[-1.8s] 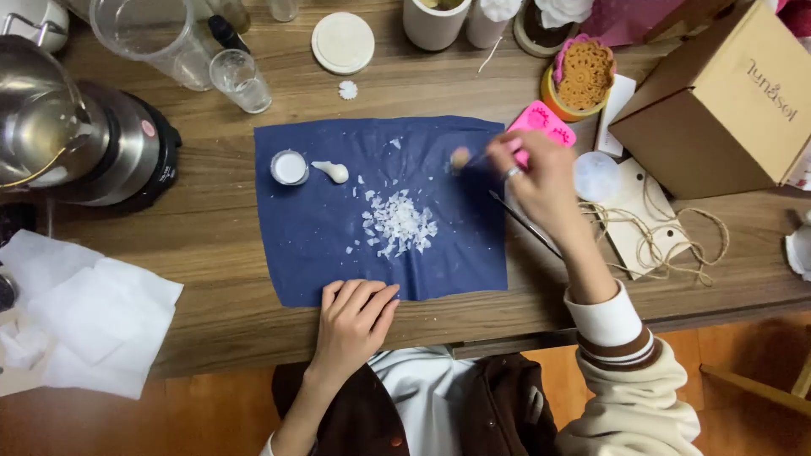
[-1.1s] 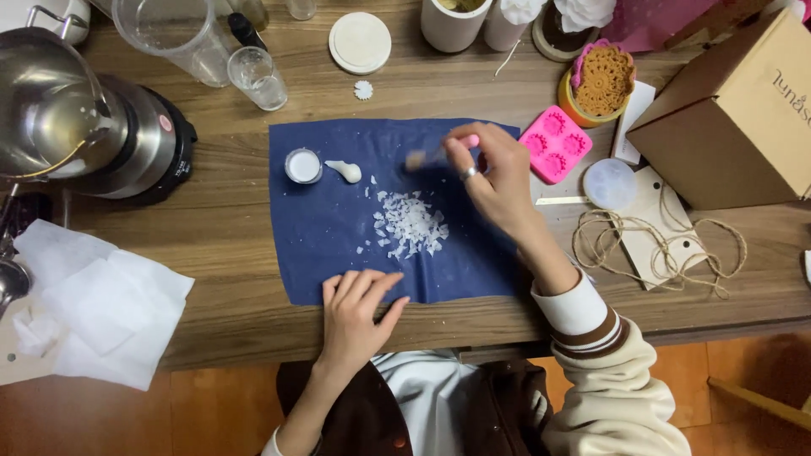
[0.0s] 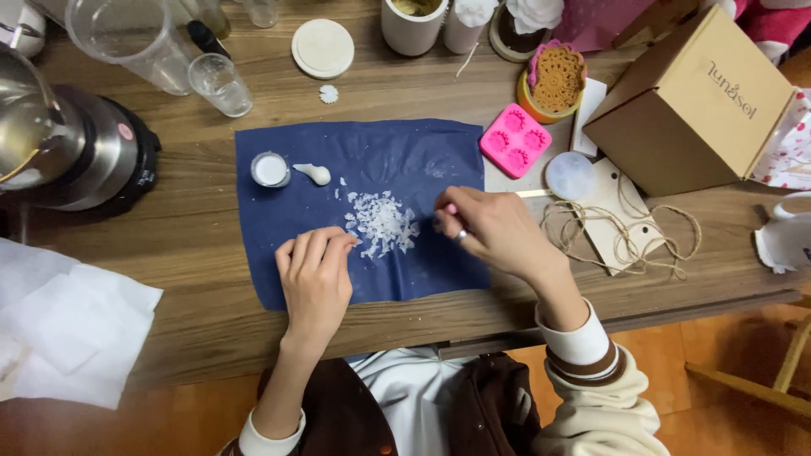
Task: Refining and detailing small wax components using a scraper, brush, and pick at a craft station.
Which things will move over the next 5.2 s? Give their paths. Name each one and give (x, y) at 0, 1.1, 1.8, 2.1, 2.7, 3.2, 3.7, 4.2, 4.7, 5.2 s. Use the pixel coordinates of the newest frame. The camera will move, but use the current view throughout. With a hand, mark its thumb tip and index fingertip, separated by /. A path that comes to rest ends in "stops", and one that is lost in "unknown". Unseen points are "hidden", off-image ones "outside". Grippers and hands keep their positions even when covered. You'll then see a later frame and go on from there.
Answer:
pink-handled brush: (445, 215) (410, 245) (379, 249) (395, 254) (325, 269) (329, 191) (369, 185) (430, 170) (428, 183) (428, 183)
small white wax figurine: (316, 174) (316, 174) (316, 174) (316, 174) (316, 174) (316, 174) (316, 174) (316, 174) (311, 183) (306, 194)
pile of white wax shavings: (381, 223) (370, 222) (366, 218) (362, 223) (362, 223) (362, 223) (370, 219) (381, 213) stops
left hand: (351, 242)/(354, 249) (300, 260)/(304, 258) (300, 260)/(304, 258) (300, 260)/(304, 256) (287, 260)/(299, 251) (286, 262)/(276, 238) (369, 256)/(317, 210) (367, 242)/(367, 191) (322, 182)/(331, 184) (320, 205)/(307, 183)
right hand: (442, 216)/(444, 215) (385, 259)/(392, 251) (355, 256)/(361, 246) (374, 249)/(380, 248) (303, 281)/(311, 271) (321, 194)/(322, 194) (364, 188)/(366, 184) (444, 184)/(442, 167) (488, 225)/(495, 213) (488, 217)/(494, 201)

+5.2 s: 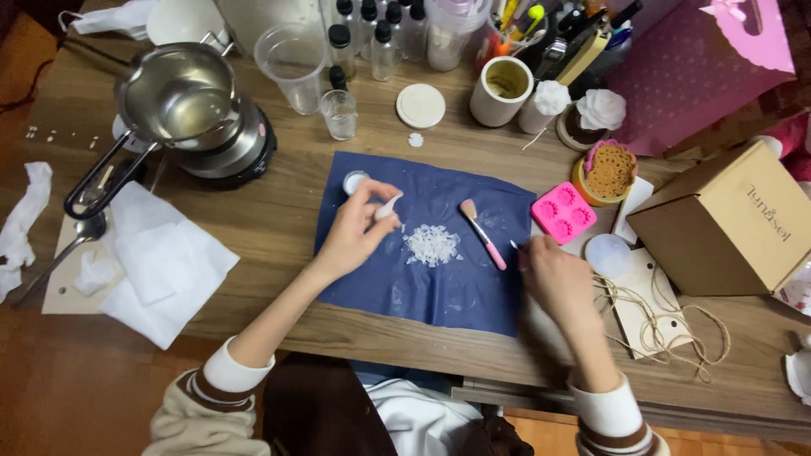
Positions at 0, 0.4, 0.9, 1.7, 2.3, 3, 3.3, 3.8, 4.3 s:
small white wax figurine: (387, 208) (361, 195) (327, 178) (323, 180) (324, 181) hidden hidden hidden hidden
pile of white wax shavings: (432, 244) (423, 243) (433, 235) (451, 221) (448, 213) (304, 90) (259, 100) (192, 115) (192, 115)
left hand: (393, 220)/(390, 200) (327, 149)/(316, 122) (348, 173)/(338, 146) (343, 173)/(336, 150) (344, 175)/(337, 151) (348, 178)/(342, 158) (343, 188)/(343, 181) (347, 196)/(347, 174) (340, 183)/(345, 171)
right hand: (527, 272)/(536, 259) (397, 269)/(435, 216) (397, 238)/(412, 230) (437, 188)/(440, 207) (441, 183)/(433, 195) (261, 22)/(285, 69) outside/(158, 50) (161, 80)/(179, 85) (237, 150)/(242, 135)

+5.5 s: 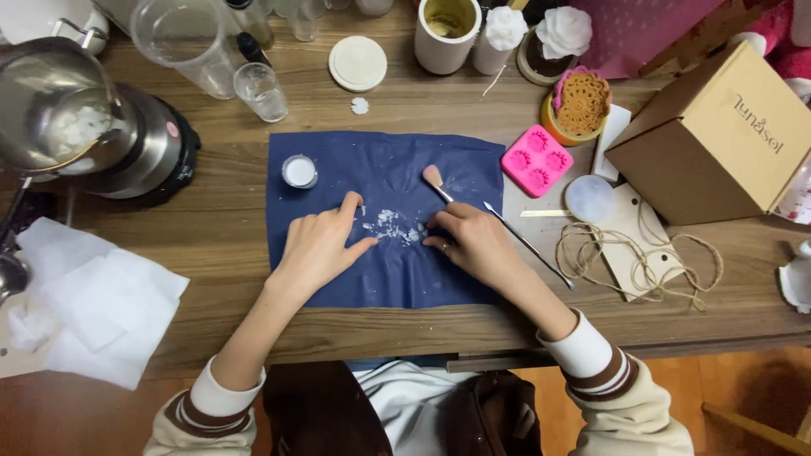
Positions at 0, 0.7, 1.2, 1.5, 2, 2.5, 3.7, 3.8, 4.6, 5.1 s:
left hand: (366, 246)/(357, 209) (376, 238)/(364, 215) (349, 233)/(354, 211) (327, 229)/(328, 204) (404, 276)/(374, 219) (383, 266)/(380, 213) (382, 232)/(392, 204) (380, 230)/(391, 203) (377, 202)/(399, 201) (243, 144)/(229, 211)
right hand: (426, 245)/(436, 231) (402, 237)/(406, 228) (368, 248)/(367, 205) (371, 249)/(371, 226) (405, 307)/(421, 241) (416, 263)/(414, 227) (394, 230)/(400, 232) (393, 227)/(400, 232) (395, 213)/(374, 209) (442, 203)/(440, 197)

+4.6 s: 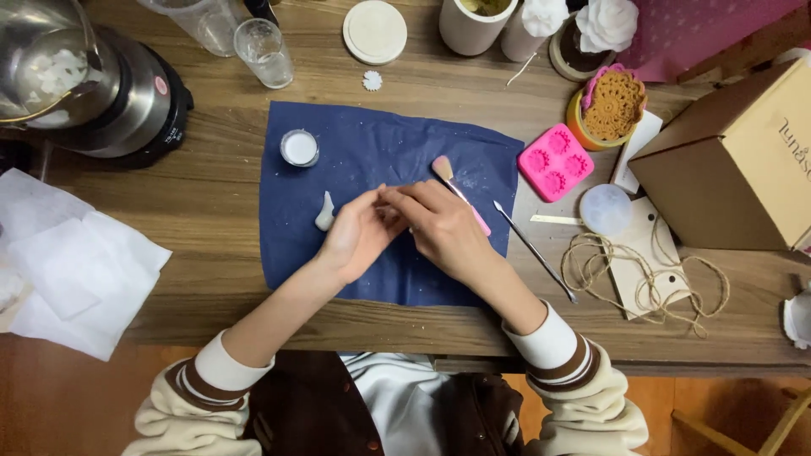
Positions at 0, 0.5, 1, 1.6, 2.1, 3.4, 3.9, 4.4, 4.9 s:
small white wax figurine: (324, 214) (324, 214) (324, 214) (324, 214) (342, 214) (383, 205) (394, 202) (392, 211) (393, 216)
thin metal scraper tool: (535, 251) hidden hidden (506, 221) (485, 232) (421, 212) (437, 217) (453, 221) (468, 226)
left hand: (384, 187)/(407, 189) (244, 115)/(222, 190) (22, 14)/(17, 16) (303, 222)/(293, 192) (342, 220)/(348, 215) (411, 202)/(410, 193) (418, 205)/(418, 191) (421, 214)/(415, 209) (420, 215)/(393, 222)
right hand: (403, 205)/(382, 199) (455, 199)/(453, 192) (476, 196)/(490, 202) (512, 236)/(522, 229) (481, 232)/(480, 215) (428, 214)/(421, 208) (418, 222)/(407, 220) (426, 225)/(419, 225) (437, 218)/(429, 220)

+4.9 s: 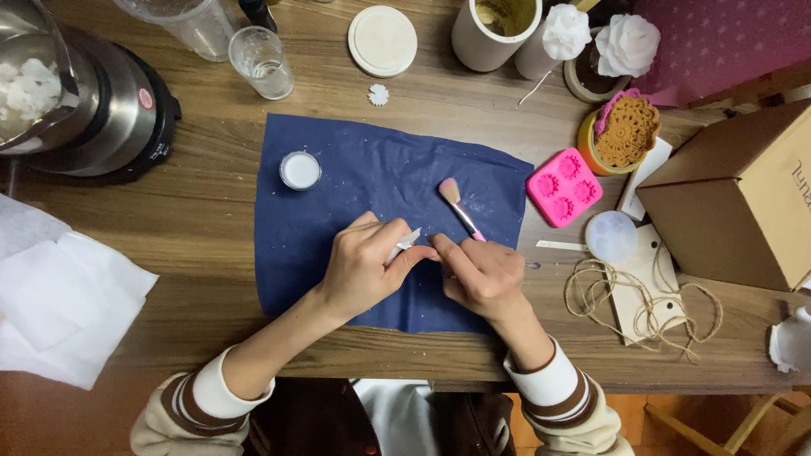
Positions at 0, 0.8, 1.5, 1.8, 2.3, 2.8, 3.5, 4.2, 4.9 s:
small white wax figurine: (402, 244) (398, 249) (386, 236) (367, 230) (398, 235) (394, 245) (393, 239) (400, 230) (389, 241)
thin metal scraper tool: (479, 256) (475, 256) (443, 240) (446, 241) (443, 245) (441, 247) (451, 234) (443, 239) (446, 241)
left hand: (432, 247)/(402, 252) (434, 249)/(391, 260) (427, 251)/(424, 228) (403, 219)/(407, 226) (425, 248)/(432, 227) (425, 242)/(415, 245) (428, 239)/(410, 239) (420, 246)/(426, 225) (419, 235)/(404, 251)
right hand: (448, 248)/(439, 248) (451, 249)/(439, 245) (449, 241)/(446, 235) (450, 242)/(447, 235) (444, 245)/(438, 236) (442, 247)/(439, 240) (450, 236)/(447, 228) (442, 240)/(438, 232) (445, 242)/(441, 233)

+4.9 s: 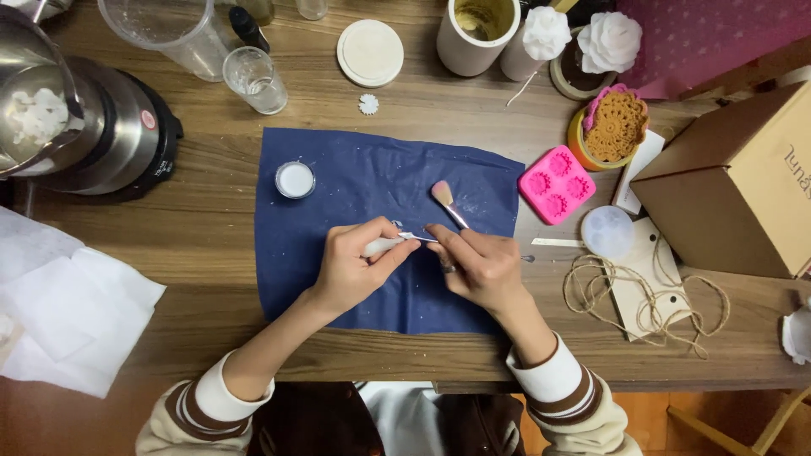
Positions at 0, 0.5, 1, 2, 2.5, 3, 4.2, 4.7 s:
left hand: (410, 237)/(396, 253) (414, 244)/(414, 232) (410, 240)/(393, 247) (415, 247)/(410, 229) (420, 243)/(416, 243) (420, 241)/(418, 239) (416, 231)/(421, 241) (412, 234)/(423, 217)

